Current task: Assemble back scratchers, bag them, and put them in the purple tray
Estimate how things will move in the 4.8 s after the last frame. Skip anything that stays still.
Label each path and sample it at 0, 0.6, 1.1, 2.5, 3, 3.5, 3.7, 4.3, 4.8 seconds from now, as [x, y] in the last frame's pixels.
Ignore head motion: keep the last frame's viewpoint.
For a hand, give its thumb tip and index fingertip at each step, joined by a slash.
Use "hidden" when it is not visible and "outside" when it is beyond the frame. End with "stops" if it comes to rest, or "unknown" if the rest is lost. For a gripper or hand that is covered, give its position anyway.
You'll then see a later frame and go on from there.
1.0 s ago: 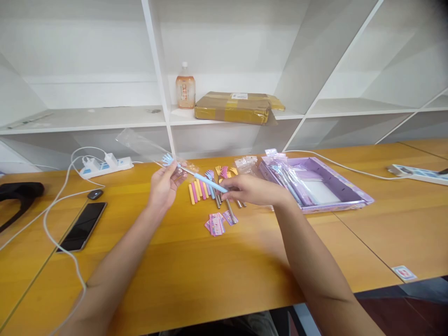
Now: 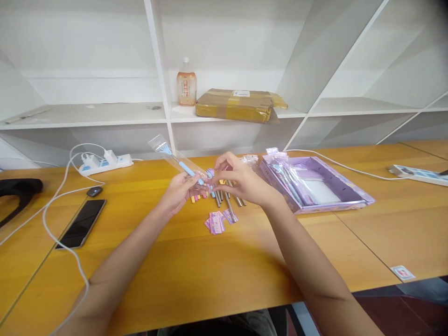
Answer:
blue back scratcher: [181, 164] [193, 164] [194, 164] [191, 228] [196, 240] [199, 246] [199, 246] stops
clear plastic bag: [181, 163] [190, 160] [189, 157] [191, 223] [198, 244] [199, 246] [199, 246] [199, 249] [198, 250]
pink label card: hidden hidden hidden hidden [217, 207] [208, 181] [207, 182] [207, 188] [208, 192]
left hand: [203, 174]/[204, 175] [211, 189]/[210, 192] [211, 194]/[213, 172] [186, 176]/[183, 173] [201, 183]/[197, 182] [209, 185]/[204, 185] [211, 193]/[207, 183] [211, 196]/[208, 185] [213, 198]/[210, 188]
right hand: [214, 187]/[212, 185] [208, 184]/[214, 183] [208, 188]/[212, 185] [220, 231]/[218, 218] [220, 213]/[220, 212] [208, 176]/[207, 177] [208, 175]/[205, 176] [205, 183]/[202, 178] [207, 183]/[206, 181]

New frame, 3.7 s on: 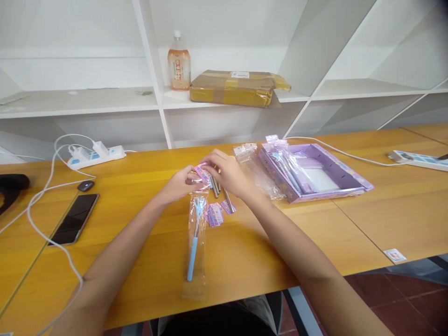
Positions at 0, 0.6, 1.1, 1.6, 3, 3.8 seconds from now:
blue back scratcher: [195, 239] [195, 241] [194, 243] [194, 243] [196, 230] [195, 198]
clear plastic bag: [196, 239] [195, 242] [195, 244] [195, 244] [197, 231] [196, 198]
pink label card: [203, 174] [203, 179] [204, 183] [204, 189] [199, 179] [178, 156]
left hand: [207, 185]/[203, 175] [207, 188]/[204, 177] [209, 190]/[206, 179] [207, 190]/[204, 181] [199, 181]/[201, 176] [187, 162]/[187, 160]
right hand: [203, 165]/[201, 167] [201, 175]/[197, 169] [202, 175]/[202, 172] [205, 180]/[205, 175] [207, 181]/[212, 185] [202, 205]/[206, 198]

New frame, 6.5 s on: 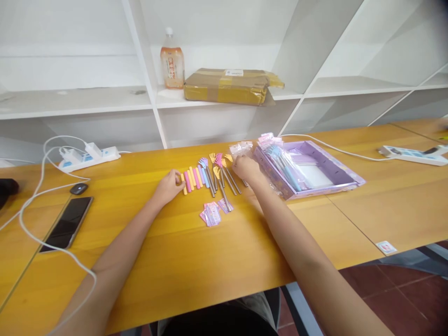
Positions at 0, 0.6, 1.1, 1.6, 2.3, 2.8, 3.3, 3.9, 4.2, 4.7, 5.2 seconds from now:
yellow handle grip: [183, 184] [171, 169] [177, 167] [178, 169] [183, 173] [184, 176] [175, 170] [177, 171] [176, 171] [175, 173] [178, 175]
telescopic rod with yellow claw: [237, 171] [242, 146] [253, 142] [243, 147] [247, 148] [246, 150] [230, 149] [227, 152] [225, 154] [220, 160] [219, 162]
left hand: [183, 183]/[180, 177] [170, 173]/[171, 171] [181, 168]/[183, 169] [182, 171]/[189, 168] [185, 174]/[191, 178] [187, 177]/[189, 186] [181, 170]/[186, 168] [179, 173]/[187, 172] [178, 173]/[186, 172] [177, 173]/[183, 176] [180, 175]/[186, 179]
right hand: [235, 166]/[237, 163] [237, 149]/[244, 154] [239, 130]/[235, 146] [230, 136]/[220, 154] [232, 138]/[220, 157] [230, 142]/[219, 159] [239, 130]/[218, 148] [250, 124]/[226, 146] [245, 129]/[221, 149] [239, 134]/[215, 155] [234, 139]/[211, 158]

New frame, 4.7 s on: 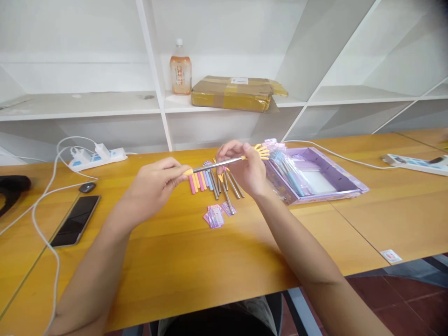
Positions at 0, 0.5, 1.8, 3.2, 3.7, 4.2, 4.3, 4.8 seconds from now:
yellow handle grip: [185, 174] [187, 176] [189, 178] [191, 183] [193, 183] [196, 182] [199, 180] [182, 174]
telescopic rod with yellow claw: [231, 161] [230, 163] [223, 171] [220, 176] [222, 177] [225, 175] [229, 169] [212, 162]
left hand: [187, 174]/[192, 177] [189, 176]/[194, 180] [187, 179]/[192, 186] [190, 183]/[195, 192] [189, 184]/[194, 194] [193, 184]/[198, 192] [198, 182]/[202, 187] [189, 175]/[190, 177]
right hand: [246, 139]/[222, 158] [242, 143]/[219, 161] [232, 152]/[210, 173] [222, 163]/[202, 180] [224, 164]/[198, 176] [224, 160]/[201, 175] [227, 154]/[203, 170] [224, 161]/[217, 143]

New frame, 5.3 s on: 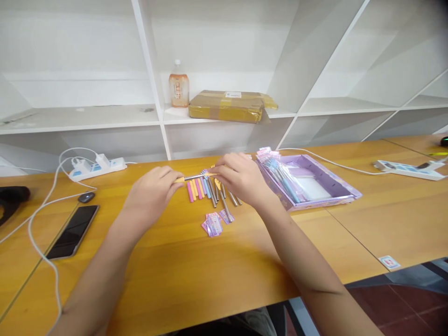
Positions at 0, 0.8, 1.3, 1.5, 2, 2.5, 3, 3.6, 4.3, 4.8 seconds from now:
yellow handle grip: [178, 180] [120, 157] [120, 157] [124, 158] [123, 159] [124, 160] [145, 166] [163, 170] [181, 180] [156, 172]
telescopic rod with yellow claw: [206, 175] [220, 148] [218, 149] [222, 150] [219, 152] [217, 152] [214, 156] [205, 163] [206, 177] [207, 177]
left hand: [183, 182]/[182, 184] [123, 158]/[120, 162] [123, 158]/[125, 159] [126, 161]/[130, 159] [121, 161]/[126, 157] [121, 162]/[129, 158] [145, 170]/[151, 168] [160, 178]/[168, 176] [177, 186]/[182, 186] unknown
right hand: [214, 172]/[211, 176] [297, 138]/[294, 141] [290, 146]/[290, 144] [294, 146]/[295, 143] [289, 148]/[289, 148] [289, 148]/[289, 148] [266, 149]/[263, 152] [232, 160]/[230, 165] [216, 174]/[214, 182] [212, 174]/[214, 179]

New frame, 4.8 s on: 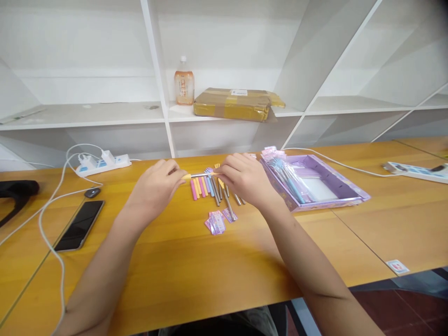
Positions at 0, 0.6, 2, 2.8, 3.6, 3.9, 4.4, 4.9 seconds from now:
yellow handle grip: [161, 168] [136, 160] [142, 161] [191, 176] [187, 174] [174, 168] [135, 158] [122, 159]
telescopic rod with yellow claw: [211, 175] [218, 152] [213, 152] [214, 172] [214, 171] [214, 163] [219, 149] [220, 148]
right hand: [218, 171]/[219, 177] [277, 144]/[275, 148] [267, 146]/[264, 150] [221, 168]/[219, 176] [217, 169]/[219, 172] [235, 158]/[236, 162] [278, 143]/[278, 147] [299, 140]/[299, 143]

